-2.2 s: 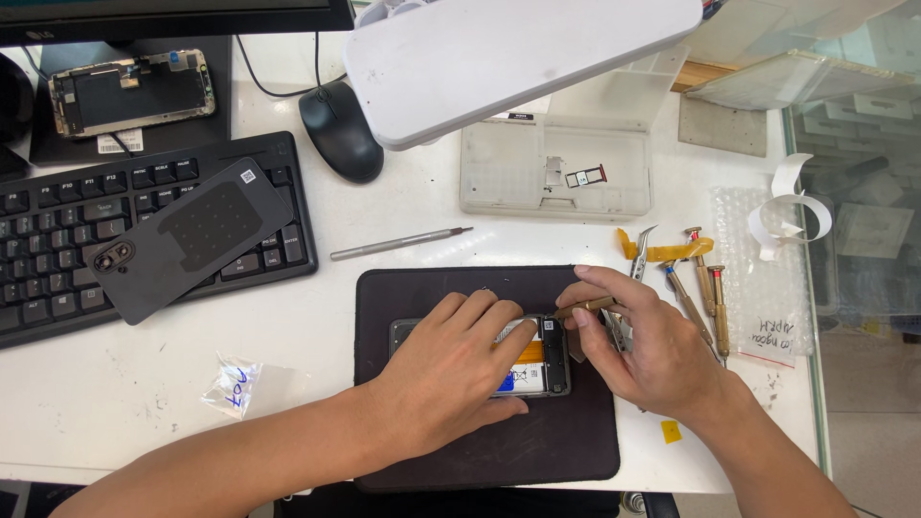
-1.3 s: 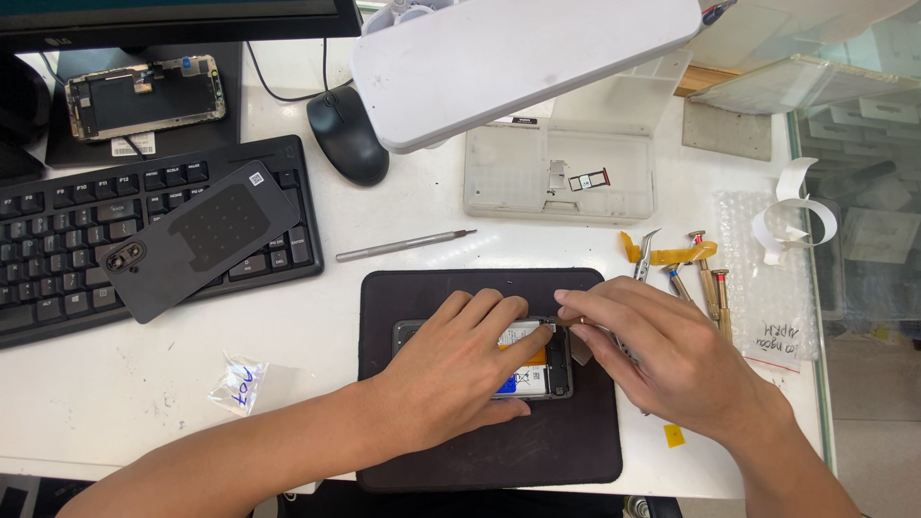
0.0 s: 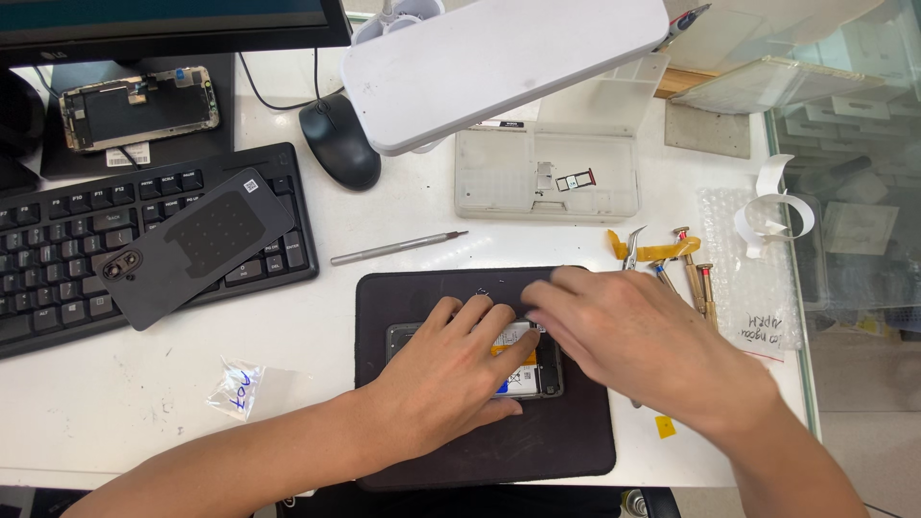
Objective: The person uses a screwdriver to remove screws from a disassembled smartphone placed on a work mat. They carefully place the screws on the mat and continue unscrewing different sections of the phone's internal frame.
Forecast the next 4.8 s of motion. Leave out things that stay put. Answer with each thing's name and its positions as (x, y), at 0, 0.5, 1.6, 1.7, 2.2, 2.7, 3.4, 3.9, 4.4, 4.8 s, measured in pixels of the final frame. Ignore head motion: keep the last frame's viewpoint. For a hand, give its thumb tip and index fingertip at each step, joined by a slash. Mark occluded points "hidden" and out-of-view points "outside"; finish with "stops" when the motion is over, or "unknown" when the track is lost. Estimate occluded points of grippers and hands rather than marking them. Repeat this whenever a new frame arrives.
brass precision screwdriver: hidden hidden hidden hidden (533, 325) (541, 258) (546, 250) (548, 264) stops
opened smartphone with exposed battery and orange ribbon: (473, 361) (472, 366) (471, 368) (471, 368) (468, 370) (461, 386) stops
left hand: (512, 416)/(527, 337) (507, 420)/(520, 341) (505, 425)/(514, 333) (505, 426)/(514, 333) (502, 428)/(509, 330) (494, 386)/(475, 313) (480, 298)/(472, 286) (501, 309)/(490, 291) (500, 305)/(490, 301) (499, 306)/(492, 302)
right hand: (537, 330)/(536, 302) (541, 335)/(542, 320) (540, 337)/(537, 313) (539, 336)/(534, 308) (538, 342)/(523, 293) (534, 271)/(550, 207) (538, 261)/(553, 198) (542, 270)/(562, 206) stops

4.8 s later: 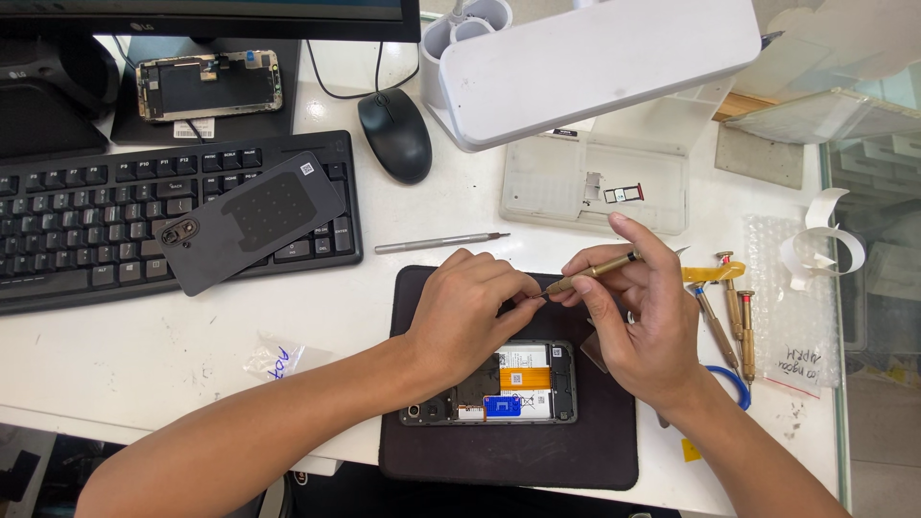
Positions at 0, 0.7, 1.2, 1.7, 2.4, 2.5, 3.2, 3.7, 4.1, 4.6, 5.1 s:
brass precision screwdriver: (593, 272) (590, 277) (619, 328) (614, 330) (588, 346) (585, 340) hidden hidden hidden hidden (576, 344)
left hand: (538, 308)/(531, 303) (547, 326)/(534, 288) (551, 437)/(563, 333) (546, 444)/(559, 338) (544, 443)/(564, 354) (546, 442)/(564, 353) (544, 442)/(545, 344) (542, 443)/(547, 345) (545, 446)/(546, 350) (545, 444)/(546, 352) (547, 448)/(551, 346)
right hand: (583, 281)/(615, 217) (584, 284)/(615, 222) (612, 332)/(635, 284) (605, 332)/(626, 287) (615, 378)/(601, 350) (601, 368)/(595, 338) (580, 360)/(572, 324) (583, 356)/(571, 330) (577, 355)/(571, 319) (577, 357)/(574, 329) (577, 360)/(565, 308)

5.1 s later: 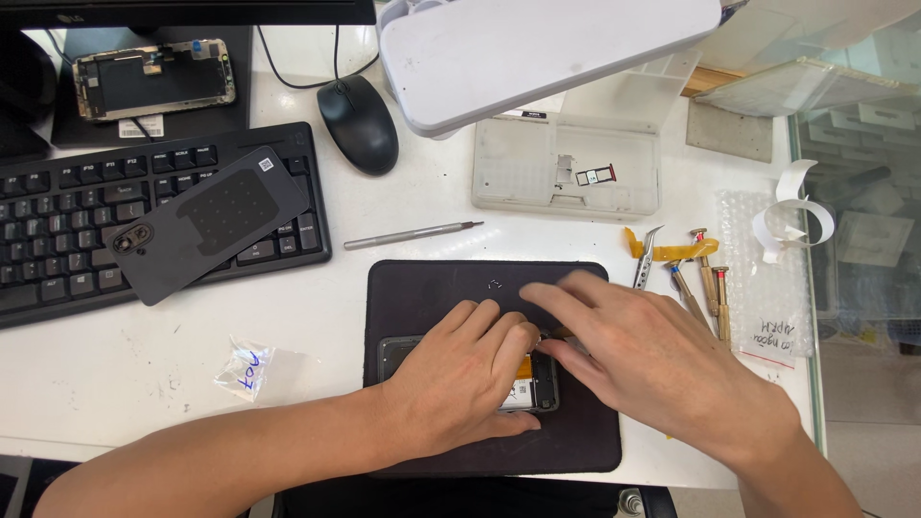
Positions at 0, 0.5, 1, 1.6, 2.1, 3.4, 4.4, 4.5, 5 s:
brass precision screwdriver: (553, 334) (564, 270) (536, 270) (562, 268) (566, 278) (564, 288) (577, 321) (582, 332) (563, 345)
left hand: (529, 440)/(528, 337) (478, 282)/(474, 269) (474, 278)/(465, 270) (507, 313)/(499, 287) (512, 308)/(496, 299) (517, 320)/(495, 305) (517, 374)/(535, 341) (517, 385)/(540, 351) (524, 397)/(546, 352)
right hand: (555, 350)/(541, 298) (549, 277)/(569, 219) (530, 279)/(538, 230) (556, 275)/(573, 220) (558, 287)/(576, 232) (558, 299)/(580, 247) (566, 331)/(576, 286) (567, 343)/(576, 300) (558, 360)/(564, 326)

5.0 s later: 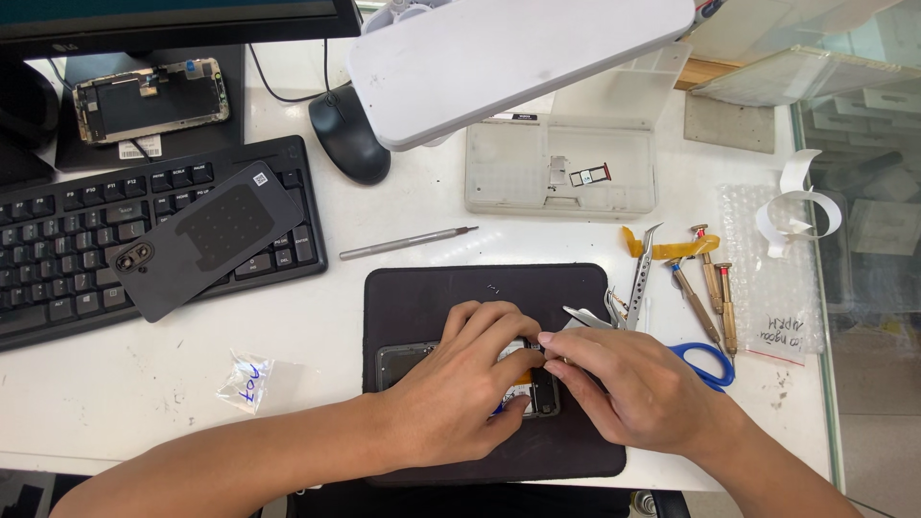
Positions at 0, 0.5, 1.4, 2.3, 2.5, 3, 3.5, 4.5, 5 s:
brass precision screwdriver: (554, 355) hidden hidden hidden hidden hidden hidden (574, 286) (532, 276)
left hand: (518, 408)/(539, 362) (521, 407)/(539, 360) (524, 417)/(534, 373) (512, 432)/(520, 340) (513, 432)/(517, 343) (512, 434)/(518, 331) (515, 435)/(521, 319) (462, 301)/(462, 270) (464, 301)/(464, 286)
right hand: (551, 370)/(553, 336) (549, 376)/(548, 345) (556, 394)/(549, 364) (552, 381)/(543, 359) (547, 389)/(533, 360) (549, 396)/(530, 363) (550, 385)/(539, 356) (566, 293)/(582, 235) (528, 281)/(533, 224)

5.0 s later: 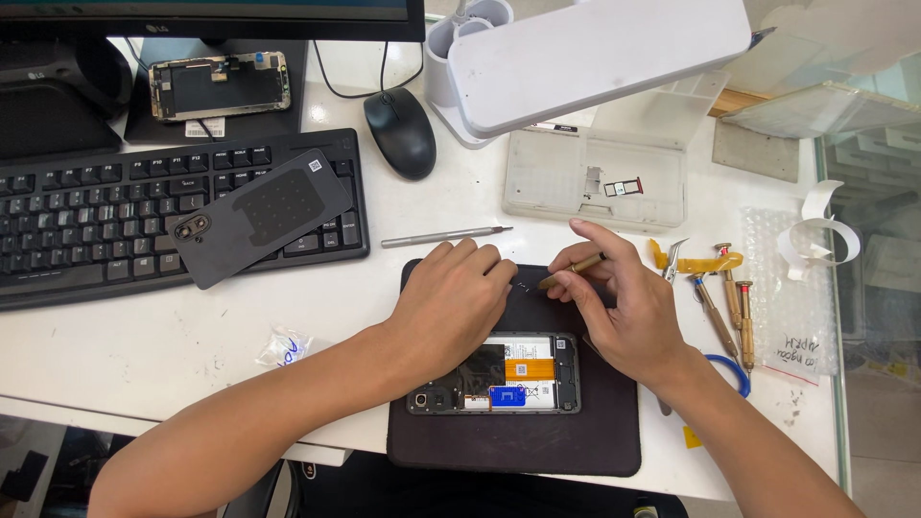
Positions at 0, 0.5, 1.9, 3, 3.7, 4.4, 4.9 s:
brass precision screwdriver: (570, 272) (581, 273) (584, 284) (630, 352) (617, 359) hidden hidden
left hand: (499, 293)/(499, 279) (525, 312)/(523, 284) (533, 310)/(524, 302) (550, 393)/(576, 361) (551, 395)/(579, 364) (553, 429)/(578, 323) (550, 428)/(575, 322)
right hand: (564, 278)/(575, 223) (579, 277)/(594, 223) (577, 288)/(595, 235) (606, 356)/(635, 312) (596, 368)/(623, 331) (619, 403)/(588, 374) (591, 376)/(577, 335)

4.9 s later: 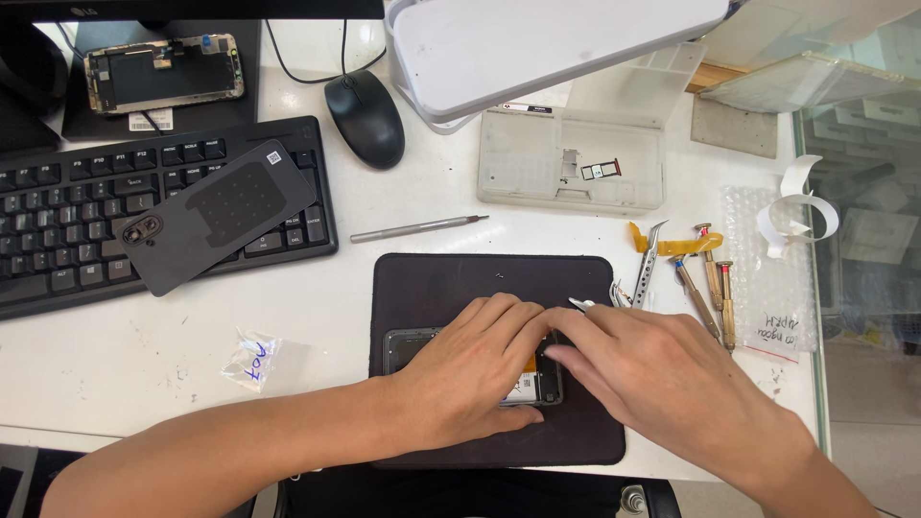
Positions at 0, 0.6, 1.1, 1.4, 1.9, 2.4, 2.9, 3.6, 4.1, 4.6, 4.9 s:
brass precision screwdriver: hidden hidden hidden (651, 298) (554, 257) (555, 256) (569, 268) (600, 298) (600, 310) stops
left hand: (532, 426)/(554, 316) (531, 423)/(548, 303) (526, 436)/(547, 301) (481, 325)/(482, 256) (462, 308)/(481, 284) (468, 302)/(481, 283) (498, 308)/(494, 280) (523, 331)/(506, 319) (532, 338)/(509, 325) stops
right hand: (572, 371)/(557, 329) (573, 378)/(559, 340) (565, 376)/(548, 329) (599, 317)/(624, 247) (546, 263)/(561, 203) (543, 265)/(557, 206) (561, 276)/(582, 214) (592, 307)/(628, 246) (589, 319)/(627, 263) stops

